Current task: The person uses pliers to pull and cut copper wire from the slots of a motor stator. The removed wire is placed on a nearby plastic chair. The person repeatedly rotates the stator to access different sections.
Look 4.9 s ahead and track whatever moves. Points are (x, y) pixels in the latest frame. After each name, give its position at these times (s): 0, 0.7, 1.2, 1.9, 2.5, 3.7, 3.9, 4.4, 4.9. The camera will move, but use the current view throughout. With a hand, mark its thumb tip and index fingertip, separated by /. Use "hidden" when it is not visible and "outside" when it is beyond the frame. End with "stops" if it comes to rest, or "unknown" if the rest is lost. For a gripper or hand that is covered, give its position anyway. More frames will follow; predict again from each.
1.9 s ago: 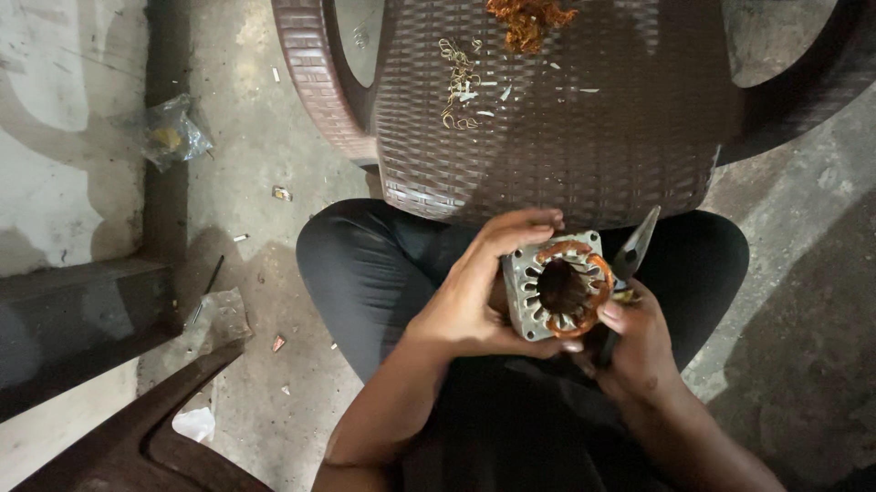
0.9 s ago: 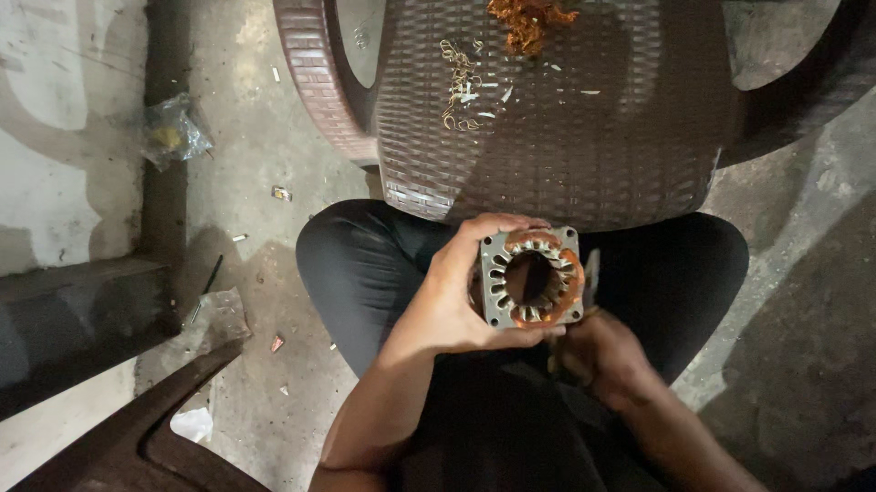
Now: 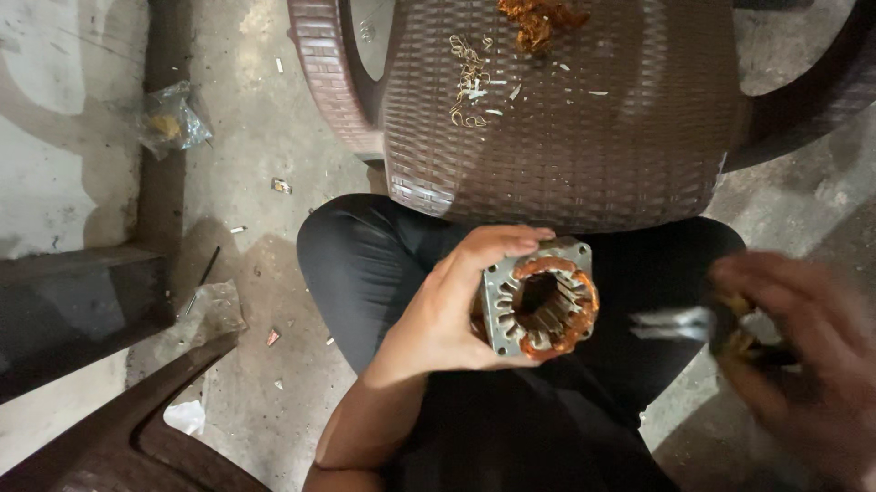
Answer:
square motor stator with copper windings: (539, 302) (546, 302) (550, 298) (563, 292) (557, 316) (548, 294) (543, 305) (550, 318) (551, 319)
needle-nose pliers with yellow and black handles: (725, 329) (687, 271) (687, 271) (681, 261) (660, 309) (660, 318) (657, 346) (649, 373) (647, 363)
left hand: (548, 356)/(528, 243) (564, 363)/(528, 247) (569, 354)/(534, 242) (598, 349)/(531, 232) (562, 382)/(539, 253) (567, 344)/(538, 245) (550, 356)/(542, 268) (546, 348)/(557, 288) (548, 357)/(554, 290)
right hand: (713, 341)/(729, 275) (690, 292)/(709, 236) (710, 288)/(700, 231) (702, 267)/(698, 221) (663, 317)/(679, 267) (676, 361)/(677, 362) (662, 389)/(657, 378) (615, 409)/(658, 407) (619, 394)/(664, 433)

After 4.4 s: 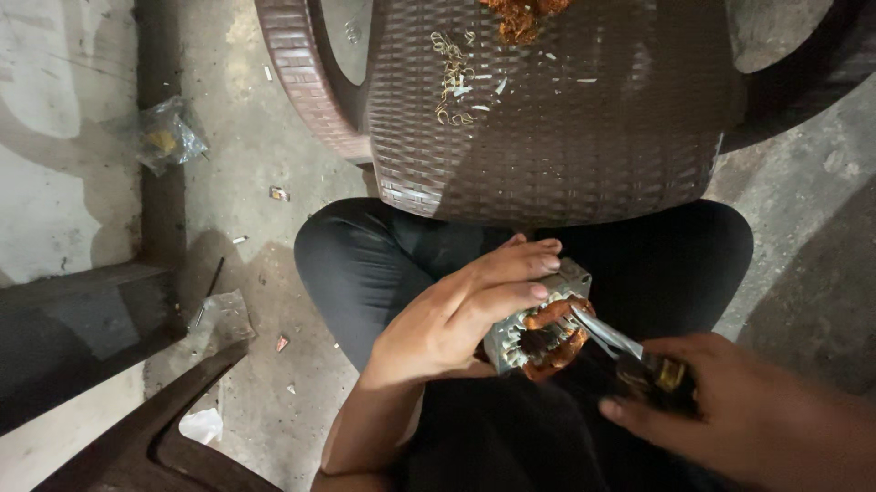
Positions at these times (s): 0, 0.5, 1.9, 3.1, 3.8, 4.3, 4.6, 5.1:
square motor stator with copper windings: (539, 321) (541, 321) (540, 337) (544, 304) (563, 318) (565, 323) (571, 327) (566, 337)
needle-nose pliers with yellow and black handles: (649, 369) (645, 359) (659, 340) (632, 343) (682, 355) (668, 361) (675, 370) (675, 367)
left hand: (538, 351)/(543, 291) (542, 360)/(541, 293) (541, 362)/(550, 299) (561, 347)/(533, 275) (563, 312)/(579, 289) (565, 318)/(582, 296) (575, 333)/(594, 300) (550, 348)/(589, 310)
right hand: (615, 408)/(659, 404) (618, 392)/(665, 430) (660, 374)/(691, 356) (605, 370)/(620, 371) (682, 397)/(675, 381) (669, 405)/(664, 394) (683, 403)/(678, 397) (674, 399)/(664, 389)

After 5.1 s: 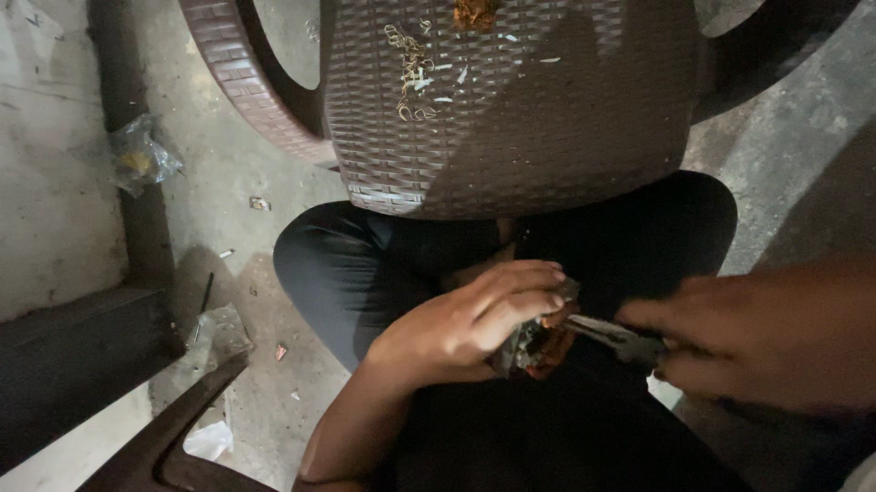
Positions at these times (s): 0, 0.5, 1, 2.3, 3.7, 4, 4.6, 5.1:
square motor stator with copper windings: (537, 331) (510, 300) (516, 312) (465, 268) (506, 263) (503, 264) (493, 271) (493, 295)
needle-nose pliers with yellow and black handles: (650, 350) (615, 316) (625, 311) (558, 330) (608, 234) (610, 239) (600, 233) hidden
left hand: (524, 343)/(555, 302) (521, 341)/(504, 262) (528, 369)/(511, 259) (500, 332)/(438, 217) (519, 334)/(466, 178) (513, 326)/(480, 204) (512, 336)/(474, 208) (520, 367)/(466, 239)
right hand: (649, 383)/(642, 372) (589, 374)/(602, 352) (618, 347)/(640, 354) (557, 360)/(548, 339) (560, 279)/(566, 240) (556, 286)/(562, 230) (567, 260)/(554, 227) (485, 308)/(487, 258)

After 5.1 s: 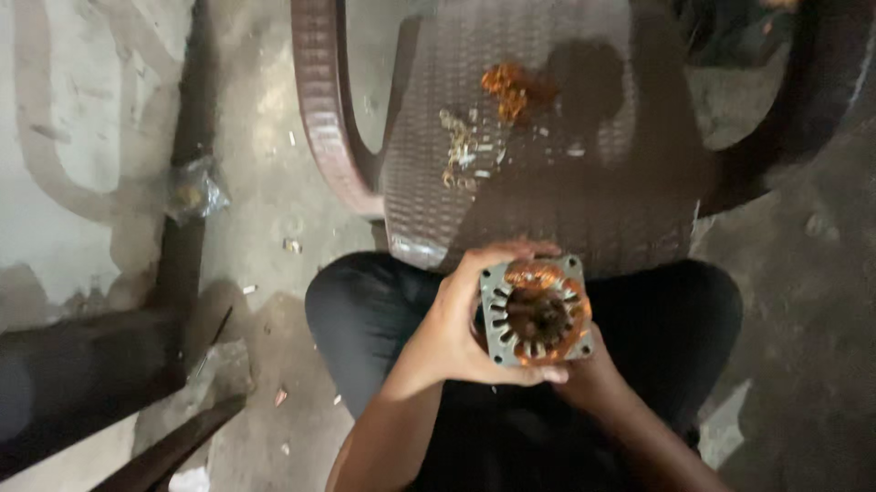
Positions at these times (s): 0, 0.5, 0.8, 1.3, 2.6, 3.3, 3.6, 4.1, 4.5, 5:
square motor stator with copper windings: (537, 310) (532, 372) (539, 406) (538, 410) (548, 352) (552, 342) (552, 336) (548, 331) (552, 341) (547, 364)
left hand: (553, 380)/(521, 258) (550, 444)/(510, 319) (560, 479)/(522, 354) (555, 476)/(521, 359) (576, 418)/(527, 304) (563, 398)/(539, 289) (570, 398)/(531, 292) (576, 379)/(527, 284) (587, 396)/(536, 283) (558, 433)/(549, 304)
right hand: (513, 339)/(519, 294) (531, 357)/(522, 328) (560, 353)/(529, 336) (563, 369)/(526, 341) (562, 323)/(544, 272) (553, 312)/(544, 268) (534, 313)/(541, 269) (516, 323)/(534, 279) (537, 313)/(533, 270) (534, 308)/(528, 291)

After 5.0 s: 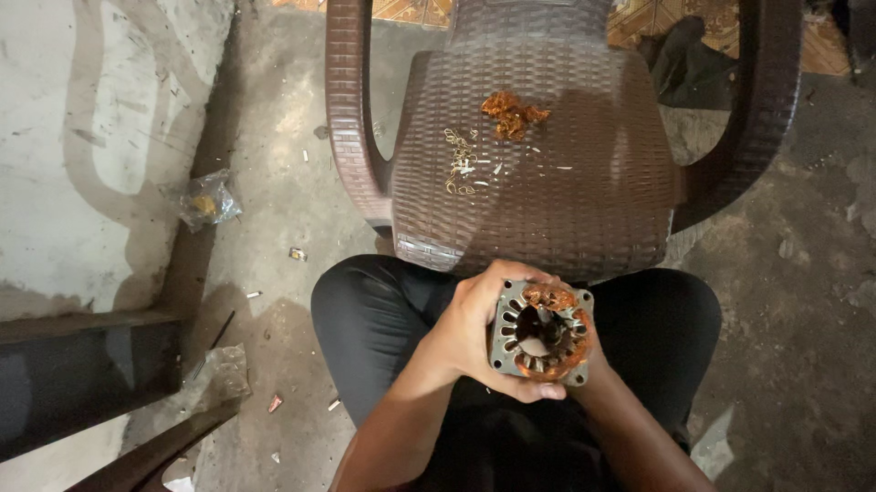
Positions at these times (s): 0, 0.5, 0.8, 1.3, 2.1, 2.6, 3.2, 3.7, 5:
square motor stator with copper windings: (542, 332) (534, 350) (537, 359) (537, 341) (542, 342) (540, 329) (533, 325) (529, 346) (533, 368)
needle-nose pliers with yellow and black handles: (543, 329) (543, 344) (546, 349) (544, 345) (542, 344) (534, 330) (531, 328) (531, 346) (544, 370)
left hand: (553, 397)/(543, 279) (520, 404)/(545, 293) (519, 409)/(547, 298) (543, 407)/(535, 279) (542, 411)/(545, 288) (542, 389)/(537, 277) (521, 424)/(528, 274) (523, 403)/(538, 285) (509, 413)/(549, 317)
right hand: (530, 312)/(524, 298) (507, 345)/(497, 327) (510, 356)/(496, 334) (518, 369)/(502, 339) (546, 380)/(520, 356) (535, 387)/(504, 319) (536, 376)/(516, 327) (507, 381)/(498, 351) (535, 332)/(536, 325)

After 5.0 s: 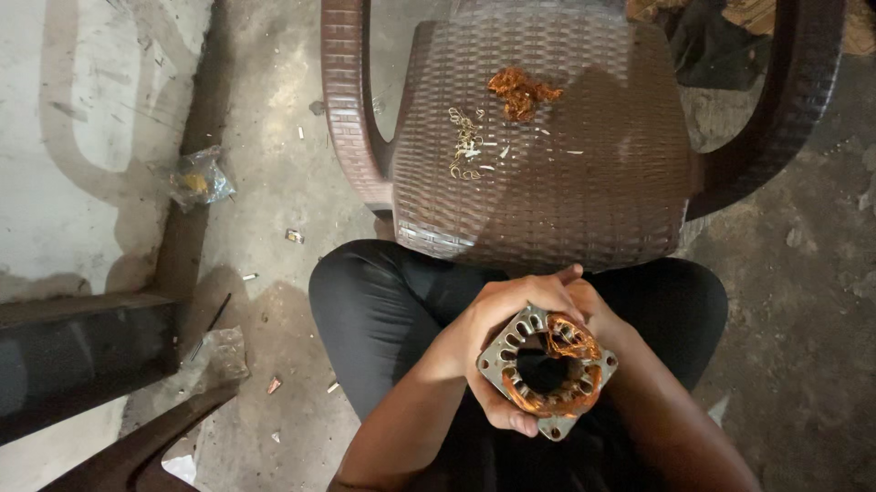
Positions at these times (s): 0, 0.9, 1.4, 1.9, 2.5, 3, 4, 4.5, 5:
square motor stator with copper windings: (547, 370) (542, 334) (532, 326) (543, 355) (539, 360) (530, 329) (535, 352) (526, 354) (532, 345)
needle-nose pliers with yellow and black handles: (546, 358) (542, 331) (536, 323) (545, 344) (543, 352) (539, 320) hidden hidden hidden
left hand: (521, 416)/(566, 317) (550, 397)/(548, 274) (545, 390)/(541, 268) (543, 413)/(561, 299) (532, 412)/(567, 312) (530, 392)/(546, 277) (534, 410)/(562, 303) (506, 401)/(556, 305) (531, 408)/(555, 289)
right hand: (538, 319)/(539, 313) (528, 371)/(519, 355) (517, 357)/(514, 339) (527, 333)/(525, 316) (538, 323)/(531, 306) (519, 349)/(510, 322) (534, 323)/(527, 303) (537, 313)/(533, 295) (523, 368)/(504, 322)

